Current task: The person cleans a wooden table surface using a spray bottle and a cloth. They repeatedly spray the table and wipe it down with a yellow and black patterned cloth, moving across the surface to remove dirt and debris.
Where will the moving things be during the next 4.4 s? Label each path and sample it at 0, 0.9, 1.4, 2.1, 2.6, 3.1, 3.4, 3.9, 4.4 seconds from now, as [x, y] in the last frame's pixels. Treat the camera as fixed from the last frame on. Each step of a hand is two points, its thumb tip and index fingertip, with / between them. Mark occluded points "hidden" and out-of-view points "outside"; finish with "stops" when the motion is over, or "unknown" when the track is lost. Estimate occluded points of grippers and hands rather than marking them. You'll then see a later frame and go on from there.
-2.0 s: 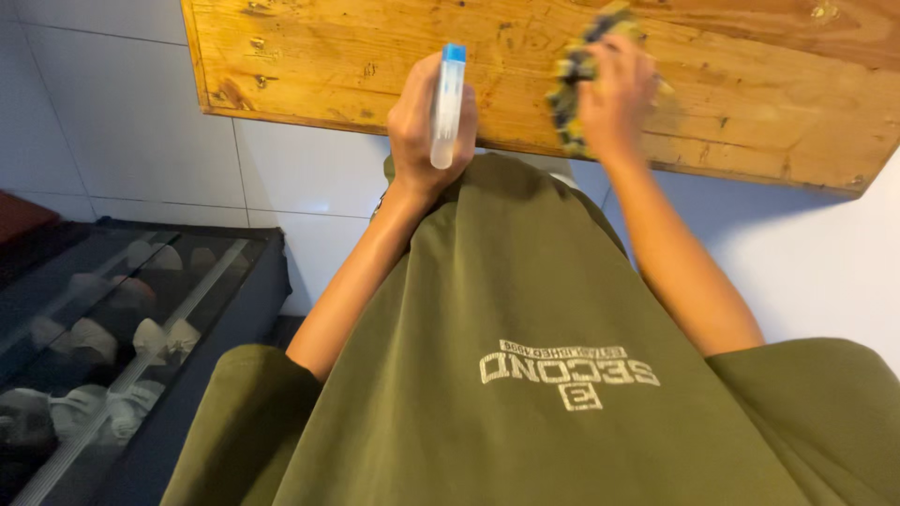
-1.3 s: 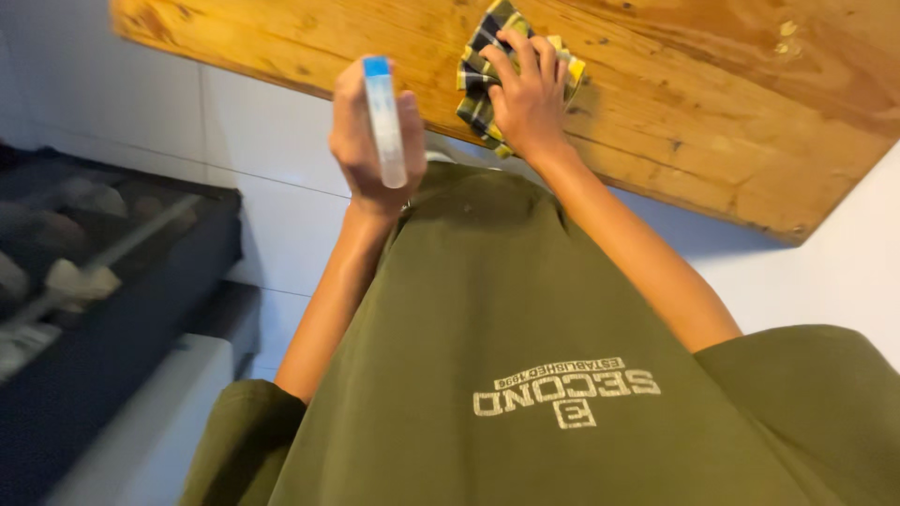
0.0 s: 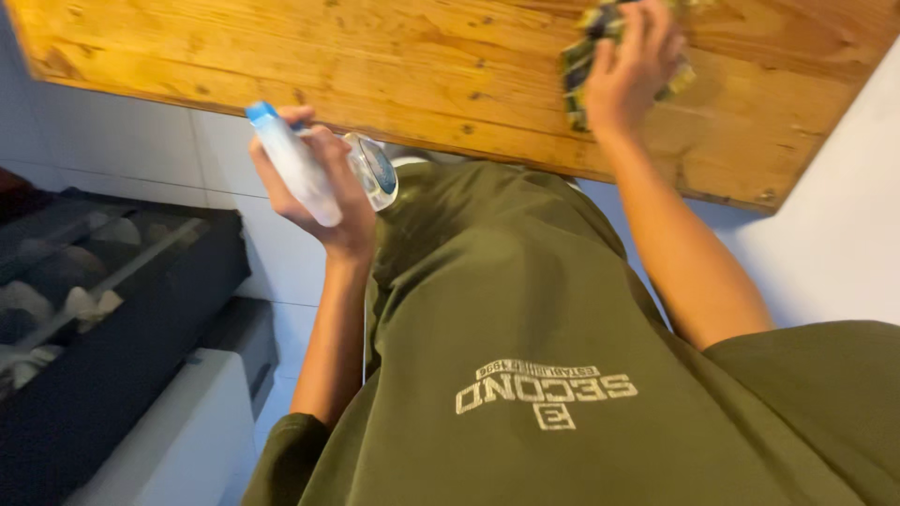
clear spray bottle with blue nozzle: [321, 169] [328, 94] [454, 37] [453, 10] [575, 75] [589, 67] [599, 65] [569, 47] [407, 5]
yellow and black plaid cloth: [619, 59] [514, 67] [641, 135] [750, 111] [638, 30] [685, 24] outside [602, 35] outside
left hand: [321, 128]/[298, 114] [373, 59]/[340, 4] [470, 36]/outside [486, 6]/outside [579, 85]/[610, 14] [603, 53]/outside [610, 49]/outside [578, 51]/outside [430, 1]/outside
right hand: [605, 47]/[624, 11] [488, 67]/[499, 34] [646, 107]/[675, 96] [755, 67]/[787, 57] [616, 40]/[611, 7] [634, 45]/[647, 7] outside [577, 63]/[557, 31] outside

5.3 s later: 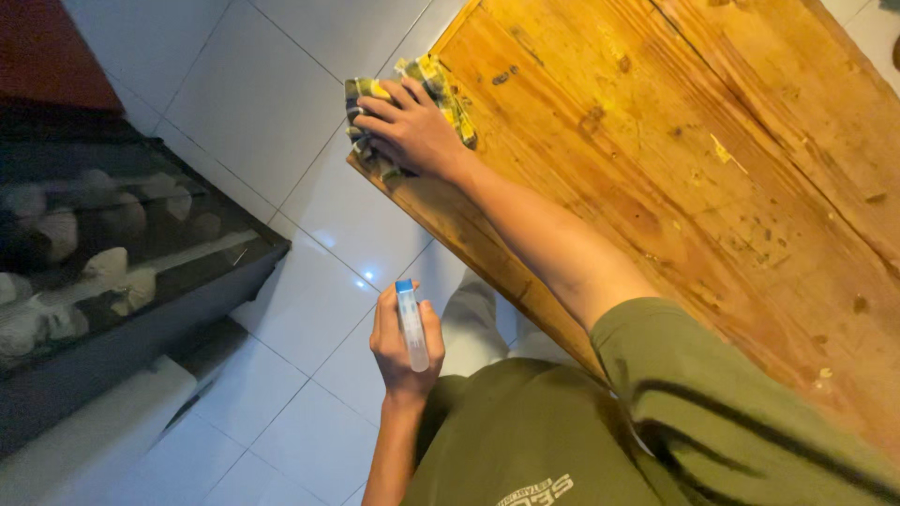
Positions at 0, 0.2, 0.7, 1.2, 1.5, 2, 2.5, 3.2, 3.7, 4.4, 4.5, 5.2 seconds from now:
clear spray bottle with blue nozzle: [412, 326] [453, 317] [686, 362] [830, 425] [843, 408] [759, 341] [633, 315] [342, 319] [401, 331] [752, 460] [779, 473] [834, 500]
yellow and black plaid cloth: [406, 121] [483, 139] [804, 403] [841, 444] outside [729, 309] [794, 112] [357, 149] [475, 235] [772, 483] [799, 487] outside
left hand: [421, 302]/[410, 285] [465, 298]/[455, 277] [697, 362]/[716, 337] [839, 426]/[856, 406] [854, 404]/[870, 384] [773, 332]/[778, 311] [645, 298]/[646, 270] [350, 295]/[335, 282] [405, 310]/[396, 297] [759, 461]/[778, 433] [792, 470]/[808, 445] [840, 486]/[857, 466]
right hand: [375, 141]/[359, 120] [450, 162]/[440, 140] [776, 384]/[807, 378] [827, 422]/[853, 420] outside [689, 312]/[698, 285] [760, 90]/[779, 53] [326, 168]/[300, 135] [444, 253]/[425, 233] [736, 473]/[752, 453] [769, 473]/[789, 456] [892, 369]/outside

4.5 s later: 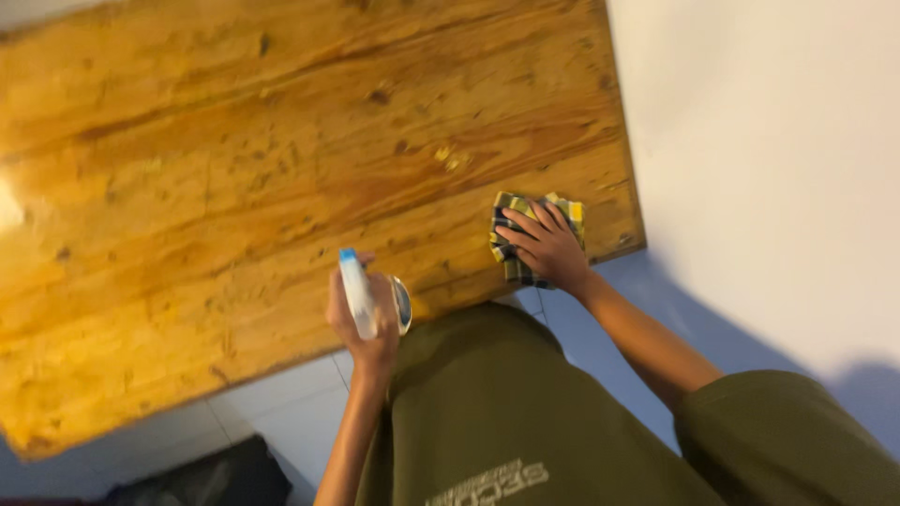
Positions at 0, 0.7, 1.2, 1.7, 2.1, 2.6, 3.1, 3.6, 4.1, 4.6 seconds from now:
clear spray bottle with blue nozzle: [367, 297] [400, 277] [346, 317] [228, 345] [112, 475] outside [160, 501] [380, 382] [503, 317] [369, 371]
yellow and black plaid cloth: [536, 236] [528, 76] [384, 22] [276, 203] [109, 104] [24, 401] [239, 346] [585, 248] [602, 236] [593, 246]
left hand: [378, 282]/[365, 257] [407, 259]/[395, 236] [348, 291]/[331, 272] [231, 320]/[209, 306] [114, 446]/[82, 444] outside [158, 477]/[131, 476] [389, 366]/[372, 351] [520, 302]/[513, 288] [379, 344]/[380, 349]
right hand: [517, 248]/[500, 227] [495, 91]/[485, 64] [350, 41]/[331, 13] [270, 235]/[243, 239] [69, 110]/[36, 89] [25, 433]/outside [248, 372]/[205, 381] [558, 244]/[553, 220] [573, 233]/[576, 209] [566, 240]/[570, 218]

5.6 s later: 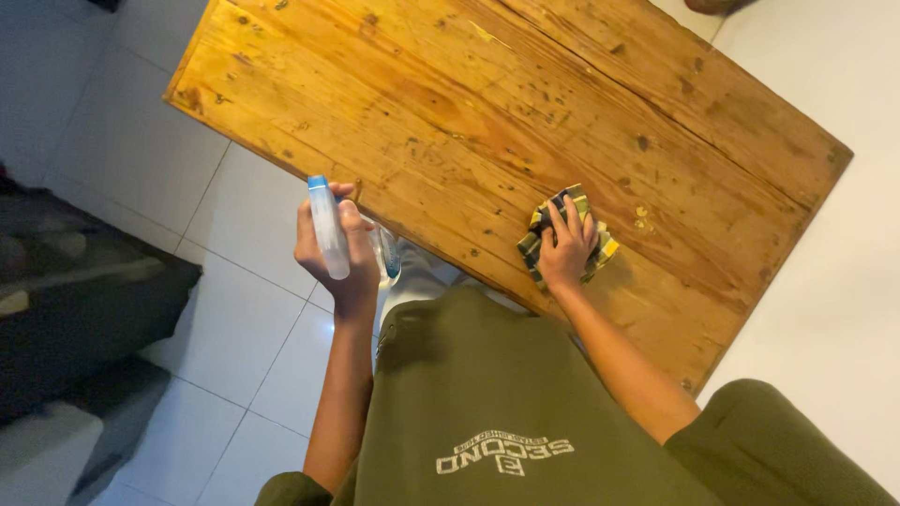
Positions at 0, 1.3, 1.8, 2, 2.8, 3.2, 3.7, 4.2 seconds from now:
clear spray bottle with blue nozzle: [339, 233] [479, 312] [680, 344] [719, 343] [630, 254] [517, 187] [348, 156] [313, 247]
yellow and black plaid cloth: [567, 239] [627, 300] [678, 365] [682, 367] [705, 307] [726, 176] outside [271, 171]
left hand: [344, 205]/[341, 192] [496, 311]/[492, 308] [696, 352]/[699, 335] [742, 346]/[740, 327] [655, 242]/[647, 237] [536, 172]/[535, 161] [365, 136]/[350, 113] [327, 224]/[329, 213]
right hand: [547, 230]/[549, 205] [607, 294]/[611, 269] [660, 351]/[675, 331] [663, 353]/[678, 334] [696, 286]/[713, 272] [720, 147]/[736, 132] outside [252, 202]/[219, 190]

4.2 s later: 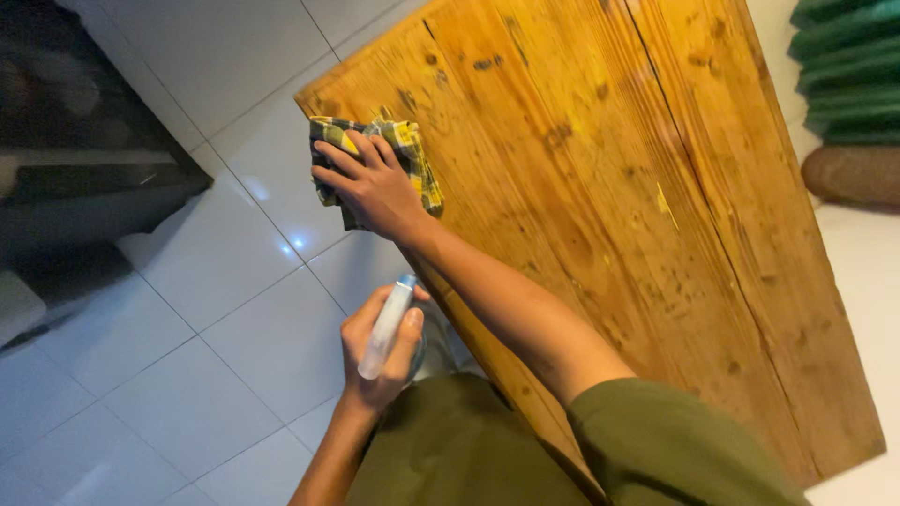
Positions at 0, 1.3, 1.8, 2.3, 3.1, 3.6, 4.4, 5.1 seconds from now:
clear spray bottle with blue nozzle: [390, 329] [543, 470] [336, 395] [351, 373] [606, 491] [607, 498] [537, 375] [464, 244]
yellow and black plaid cloth: [374, 170] [592, 405] [379, 151] [417, 220] outside [881, 480] [826, 320] [634, 234]
left hand: [413, 312]/[419, 299] [569, 463]/[574, 450] [353, 371]/[361, 358] [371, 354]/[376, 342] [627, 494]/[634, 480] [622, 489]/[630, 466] [555, 362]/[567, 343] [489, 238]/[499, 217]
right hand: [340, 190]/[316, 169] [561, 406]/[561, 387] [352, 176]/[327, 166] [399, 250]/[367, 228] outside/[645, 499] [892, 457]/outside [810, 287]/[838, 269] [600, 229]/[595, 196]

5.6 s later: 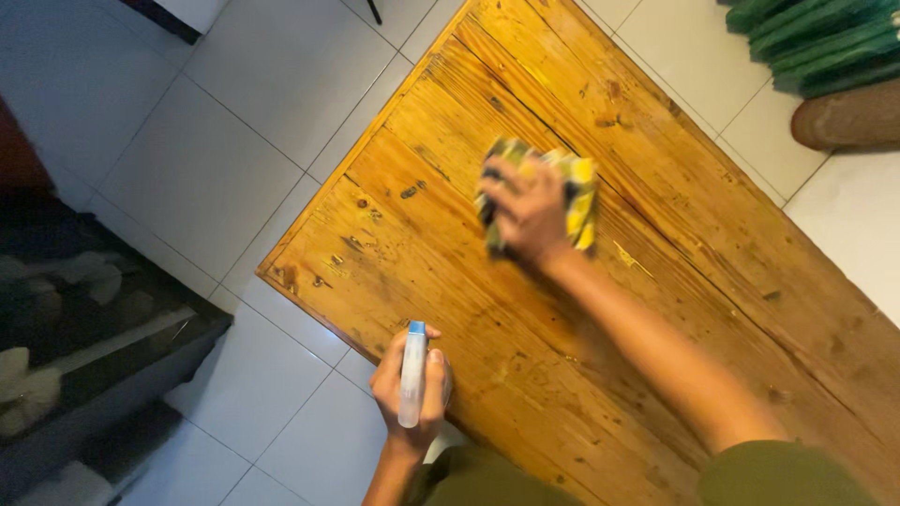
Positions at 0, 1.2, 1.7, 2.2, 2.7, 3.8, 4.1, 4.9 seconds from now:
clear spray bottle with blue nozzle: [413, 374] outside outside outside outside outside outside [343, 505]
yellow and black plaid cloth: [537, 200] [325, 291] [612, 456] outside outside [575, 474] [455, 420] [458, 303]
left hand: [434, 351]/[433, 337] outside outside outside outside outside outside [355, 481]/[353, 465]
right hand: [502, 210]/[485, 185] [292, 309]/[272, 303] [577, 464]/[567, 448] outside outside [540, 482]/[529, 471] [420, 433]/[402, 427] [422, 309]/[407, 296]

